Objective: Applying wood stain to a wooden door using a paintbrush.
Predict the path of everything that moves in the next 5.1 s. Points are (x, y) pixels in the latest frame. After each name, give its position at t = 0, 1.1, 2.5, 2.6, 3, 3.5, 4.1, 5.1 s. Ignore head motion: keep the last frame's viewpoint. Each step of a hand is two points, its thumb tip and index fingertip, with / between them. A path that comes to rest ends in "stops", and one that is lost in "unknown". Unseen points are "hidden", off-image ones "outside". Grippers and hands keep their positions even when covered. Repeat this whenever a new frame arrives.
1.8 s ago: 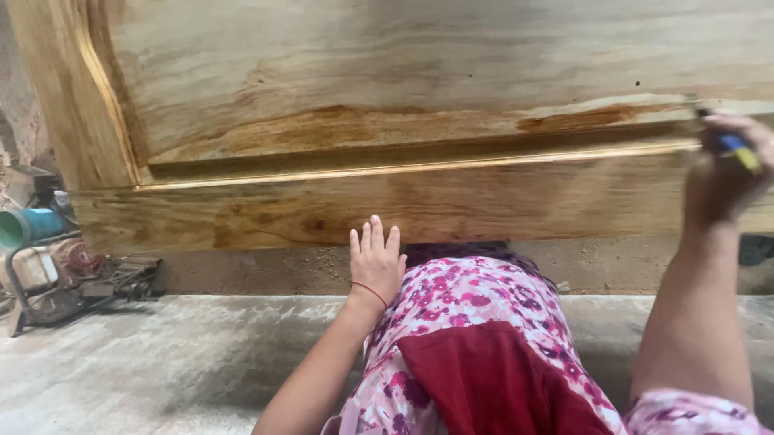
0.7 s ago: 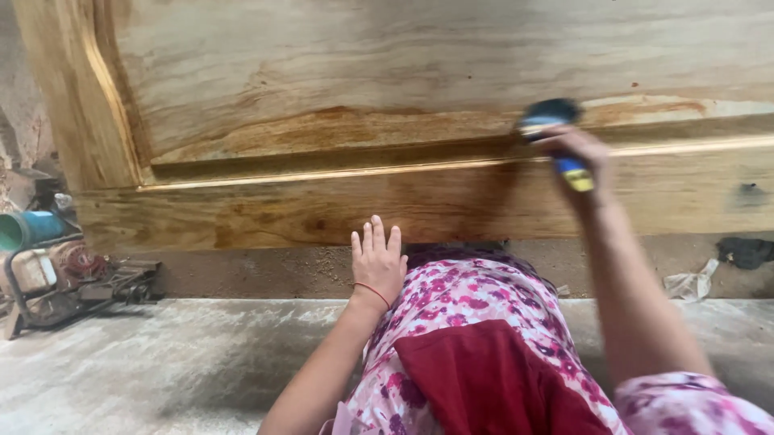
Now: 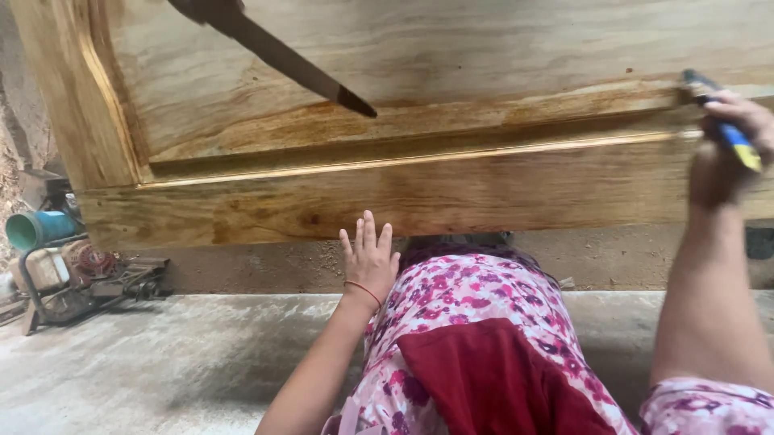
paintbrush with blue and yellow handle: (720, 116) (406, 150) (506, 149) (500, 151) (380, 166) (459, 148) (424, 138) (338, 162)
left hand: (397, 254)/(387, 224) (353, 258)/(332, 229) stops
right hand: (710, 100)/(717, 104) (404, 156)/(394, 152) (511, 169)/(495, 158) (503, 169)/(486, 158) (384, 176)/(372, 169) (446, 146)/(451, 136) (426, 151)/(412, 146) (348, 184)/(327, 172)

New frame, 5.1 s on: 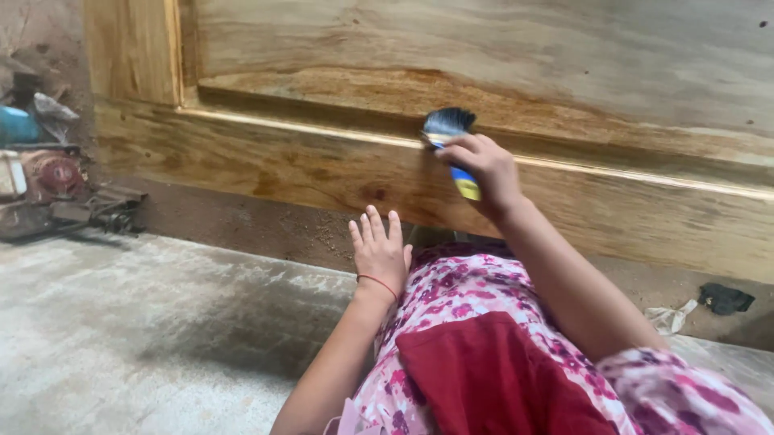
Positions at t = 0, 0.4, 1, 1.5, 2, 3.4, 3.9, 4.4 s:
paintbrush with blue and yellow handle: (452, 150) (734, 191) (755, 176) (760, 171) (618, 163) outside outside outside
left hand: (408, 248)/(391, 212) (407, 251)/(390, 213) (409, 250)/(390, 214) (407, 247)/(386, 214) (429, 247)/(408, 218) unknown
right hand: (453, 175)/(439, 158) (729, 193)/(732, 198) (742, 185)/(749, 186) outside/(764, 175) (604, 179)/(608, 171) outside outside outside

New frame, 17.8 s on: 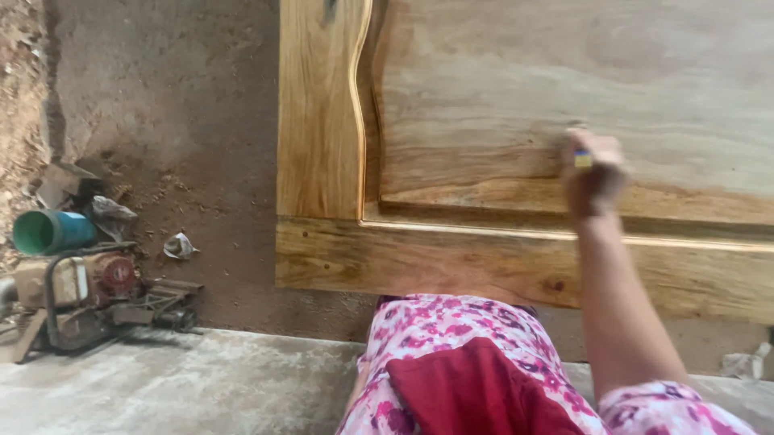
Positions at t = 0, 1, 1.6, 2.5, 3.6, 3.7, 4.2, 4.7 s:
paintbrush with blue and yellow handle: (580, 150) (608, 149) (408, 121) (390, 47) outside outside (383, 3) (387, 157)
right hand: (567, 140)/(566, 135) (611, 140)/(614, 132) (398, 132)/(389, 115) (387, 42)/(390, 43) outside outside outside (381, 151)/(385, 158)

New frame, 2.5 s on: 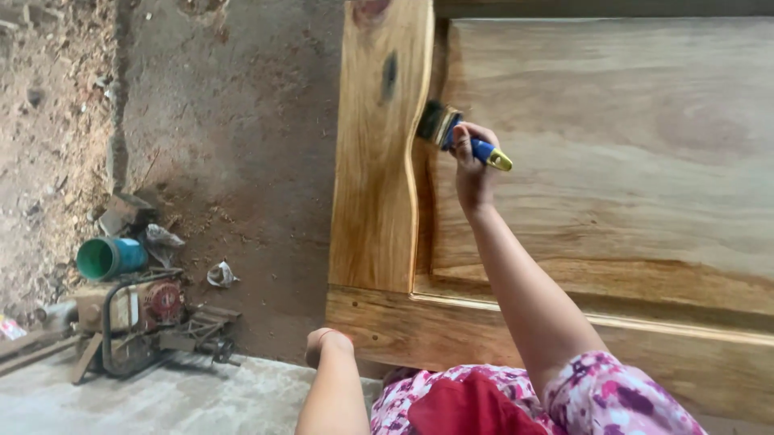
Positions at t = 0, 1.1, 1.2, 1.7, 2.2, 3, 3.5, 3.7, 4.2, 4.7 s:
paintbrush with blue and yellow handle: (461, 137) (469, 30) (465, 51) (451, 85) (449, 233) (515, 284) (429, 313) (482, 316) (682, 346) (480, 322)
left hand: (315, 345)/(324, 340) (312, 347)/(323, 346) (312, 346)/(322, 345) (310, 343)/(321, 344) (306, 342)/(317, 339) (303, 339)/(314, 337) (299, 338)/(310, 336) (300, 334)/(311, 334) stops
right hand: (459, 135)/(460, 130) (467, 19)/(467, 23) (460, 38)/(464, 43) (448, 74)/(449, 80) (444, 228)/(446, 233) (507, 302)/(512, 287) (425, 321)/(423, 320) (481, 324)/(477, 323) (663, 343)/(668, 336) (476, 332)/(474, 326)

